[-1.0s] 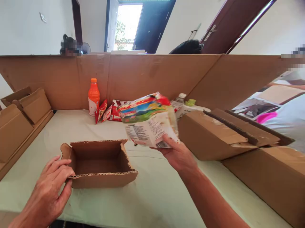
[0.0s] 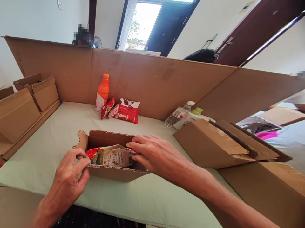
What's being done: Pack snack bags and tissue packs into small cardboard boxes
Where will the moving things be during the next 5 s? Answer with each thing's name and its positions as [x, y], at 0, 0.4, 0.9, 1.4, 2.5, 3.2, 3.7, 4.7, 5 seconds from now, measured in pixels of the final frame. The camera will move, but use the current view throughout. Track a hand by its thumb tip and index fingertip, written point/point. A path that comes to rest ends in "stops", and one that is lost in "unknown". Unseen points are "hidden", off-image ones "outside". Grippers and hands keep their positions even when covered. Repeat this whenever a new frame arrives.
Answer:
small cardboard box: [112, 158] [111, 157] [112, 157] [114, 156] [114, 155] [104, 152] [174, 174] [294, 196] [233, 174]
colorful snack bag: [111, 157] [108, 157] [106, 157] [101, 152] hidden hidden hidden hidden hidden
left hand: [83, 163]/[91, 163] [85, 163]/[93, 164] [87, 160]/[93, 160] [84, 162]/[89, 154] [94, 150]/[97, 140] [85, 157]/[90, 144] [147, 167]/[161, 161] [218, 172]/[246, 170] [111, 153]/[118, 142]
right hand: [134, 153]/[129, 153] [126, 154]/[121, 157] [123, 152]/[121, 155] [113, 154]/[96, 156] [133, 164]/[127, 146] [126, 167]/[118, 145] [203, 206]/[200, 178] outside unknown

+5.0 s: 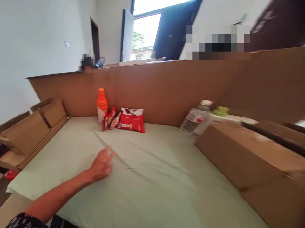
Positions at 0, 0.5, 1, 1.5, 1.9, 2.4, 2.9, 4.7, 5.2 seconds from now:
small cardboard box with printed flap: [24, 134] [22, 133] [92, 157] [107, 165] [100, 156] [98, 157] [97, 158] [102, 154] [102, 155]
red snack bag: [109, 118] [109, 118] [109, 118] [109, 118] [109, 118] [108, 118] [129, 138] [123, 142] [123, 142]
left hand: [109, 166]/[116, 154] [18, 128]/[20, 128] [77, 157]/[84, 158] [87, 166]/[89, 168] [77, 162]/[82, 160] unknown

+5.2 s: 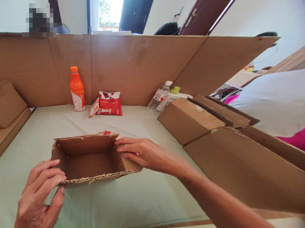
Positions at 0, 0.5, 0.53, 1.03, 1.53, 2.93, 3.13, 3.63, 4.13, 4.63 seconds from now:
small cardboard box with printed flap: [91, 160] [91, 159] [91, 159] [95, 162] [94, 167] [97, 160] [98, 163] [96, 167] [92, 166] [92, 168]
red snack bag: [108, 133] [124, 141] [123, 141] [180, 90] [89, 164] [90, 169] stops
pink and white snack packet: [94, 108] [94, 108] [94, 108] [94, 108] [94, 108] [94, 97] [122, 80] [91, 150] [90, 159] [90, 159]
left hand: [59, 183]/[67, 183] [59, 183]/[66, 181] [59, 183]/[66, 181] [60, 184]/[68, 183] [58, 185]/[67, 181] [63, 181]/[71, 177] [62, 181]/[70, 177] [60, 185]/[68, 185] [54, 185]/[61, 175] [59, 185]/[61, 175]
right hand: [124, 152]/[117, 154] [126, 143]/[123, 135] [125, 145]/[121, 136] [167, 115]/[170, 122] [100, 152]/[108, 160] [99, 102]/[98, 106] [119, 105]/[123, 115] [112, 149]/[106, 152] [116, 144]/[107, 145] [125, 162]/[113, 154]

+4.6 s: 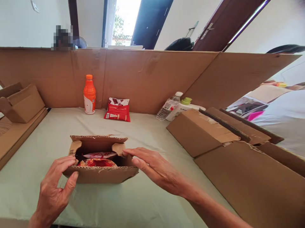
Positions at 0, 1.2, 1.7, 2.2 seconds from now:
small cardboard box with printed flap: [101, 161] [97, 161] [95, 158] [120, 146]
left hand: [72, 171]/[76, 162] [74, 162]/[70, 146] unknown
right hand: [132, 158]/[121, 152] [126, 160]/[128, 136] [116, 178]/[110, 153] [137, 166]/[137, 145]

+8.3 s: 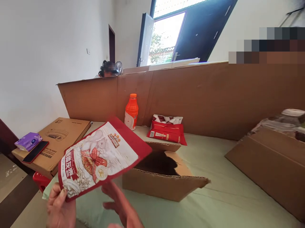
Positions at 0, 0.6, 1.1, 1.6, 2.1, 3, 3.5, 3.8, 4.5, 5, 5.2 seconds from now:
maroon and white squirrel snack pouch: [99, 158] [121, 179] outside outside outside outside outside outside outside outside outside
left hand: [66, 189]/[64, 190] [53, 188]/[54, 176] [112, 201]/[111, 189] [120, 217]/[118, 202] outside outside/[152, 217] outside outside outside outside outside/[150, 222]
right hand: outside/[102, 181] [120, 198]/[116, 173] outside/[135, 216] outside/[141, 217] outside outside outside outside outside outside outside

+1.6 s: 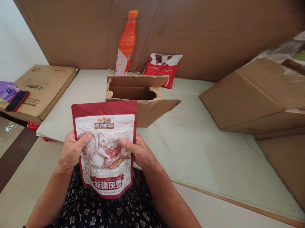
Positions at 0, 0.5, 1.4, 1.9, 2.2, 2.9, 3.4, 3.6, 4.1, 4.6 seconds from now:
maroon and white squirrel snack pouch: [106, 149] [112, 165] [141, 146] [145, 159] [144, 155] [144, 152] [142, 156] [133, 149] [136, 148] [167, 141]
left hand: [93, 133]/[94, 127] [94, 148]/[98, 143] [120, 132]/[116, 124] [120, 150]/[117, 137] [115, 147]/[114, 148] [130, 166]/[140, 158] [120, 152]/[129, 154] [111, 145]/[115, 130] [106, 141]/[112, 125] [109, 126]/[106, 101]
right hand: [118, 138]/[111, 133] [125, 160]/[118, 149] [166, 143]/[157, 138] [179, 162]/[163, 152] [173, 157]/[161, 155] [163, 152]/[157, 162] [153, 161]/[144, 157] [149, 154]/[145, 152] [142, 157]/[136, 143] [176, 143]/[176, 138]

